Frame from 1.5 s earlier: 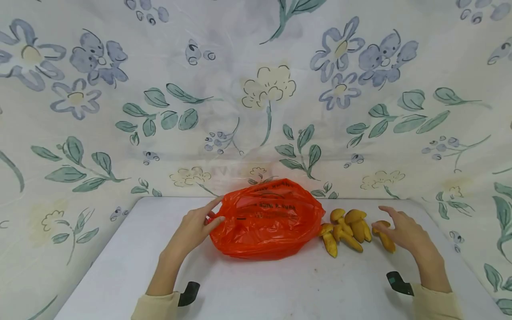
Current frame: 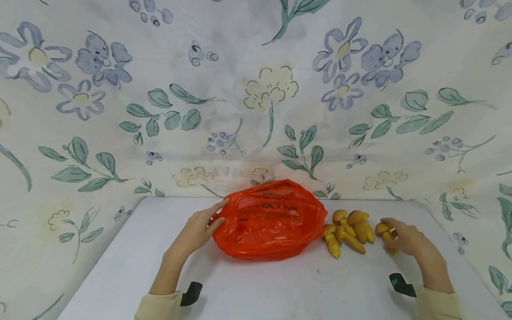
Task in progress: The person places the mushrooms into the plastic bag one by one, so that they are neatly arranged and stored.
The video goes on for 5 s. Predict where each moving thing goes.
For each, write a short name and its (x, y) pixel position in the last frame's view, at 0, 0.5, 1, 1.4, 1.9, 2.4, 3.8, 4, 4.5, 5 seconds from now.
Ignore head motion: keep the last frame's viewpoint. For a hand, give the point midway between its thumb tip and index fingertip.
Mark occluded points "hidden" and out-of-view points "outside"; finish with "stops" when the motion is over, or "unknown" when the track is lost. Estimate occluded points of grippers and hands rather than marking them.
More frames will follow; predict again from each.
yellow mushroom: (387, 237) (387, 237) (387, 237) (388, 236) (389, 230) (388, 225) (373, 219) (371, 218) (366, 220) (353, 220)
right hand: (367, 231) (367, 232) (367, 232) (368, 230) (369, 225) (370, 220) (354, 215) (352, 216) (348, 217) (335, 216)

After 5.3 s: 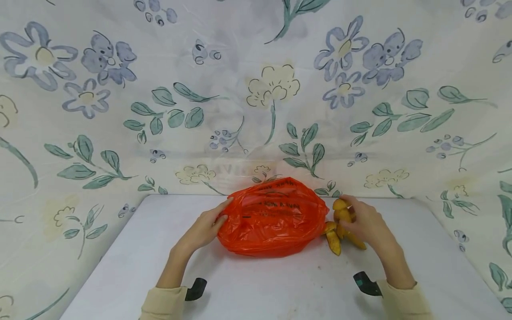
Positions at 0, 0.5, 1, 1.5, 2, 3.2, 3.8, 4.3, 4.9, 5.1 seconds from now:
yellow mushroom: (343, 213) (326, 208) (309, 201) (285, 200) (271, 203) (257, 214) (259, 221) stops
right hand: (325, 209) (309, 203) (293, 197) (269, 196) (253, 200) (241, 209) (244, 215) stops

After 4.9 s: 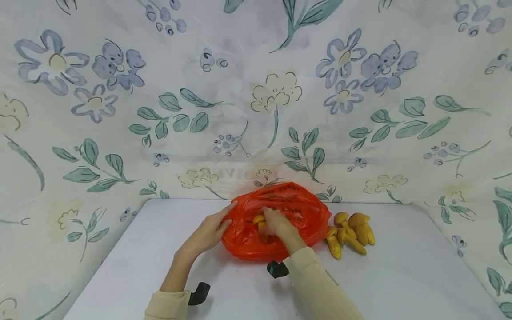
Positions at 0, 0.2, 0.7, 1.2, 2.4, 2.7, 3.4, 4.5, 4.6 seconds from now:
right hand: (247, 221) (247, 221) (251, 218) (261, 208) (314, 213) (322, 218) (329, 228) (332, 234) (332, 234)

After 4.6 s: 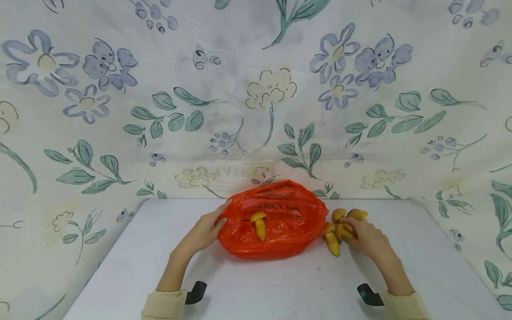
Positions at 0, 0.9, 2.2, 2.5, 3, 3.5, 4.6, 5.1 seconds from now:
yellow mushroom: (347, 236) (349, 233) (349, 227) (348, 225) (348, 221) (341, 213) (315, 191) (299, 193)
right hand: (330, 231) (330, 229) (333, 224) (332, 220) (331, 217) (324, 209) (300, 188) (286, 190)

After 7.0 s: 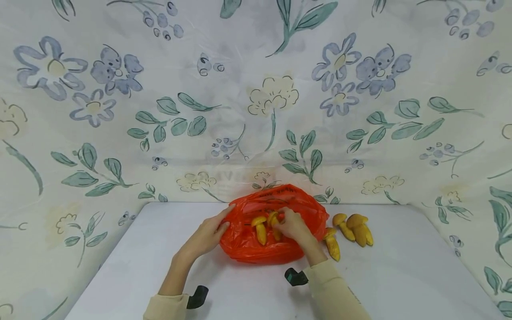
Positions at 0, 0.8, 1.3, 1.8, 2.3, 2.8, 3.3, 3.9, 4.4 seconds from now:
right hand: (263, 218) (263, 220) (267, 218) (278, 214) (300, 215) (315, 219) (318, 224) (319, 231) (317, 233)

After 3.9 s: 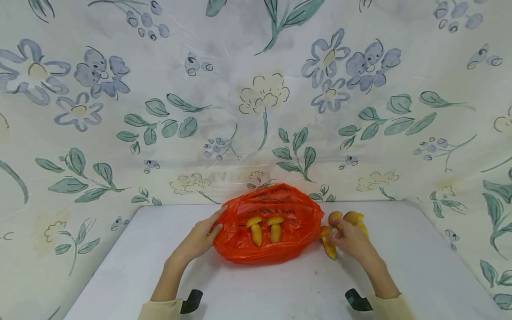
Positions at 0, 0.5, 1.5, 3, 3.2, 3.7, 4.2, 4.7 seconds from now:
yellow mushroom: (328, 243) (328, 241) (330, 239) (331, 239) (332, 238) (333, 238) stops

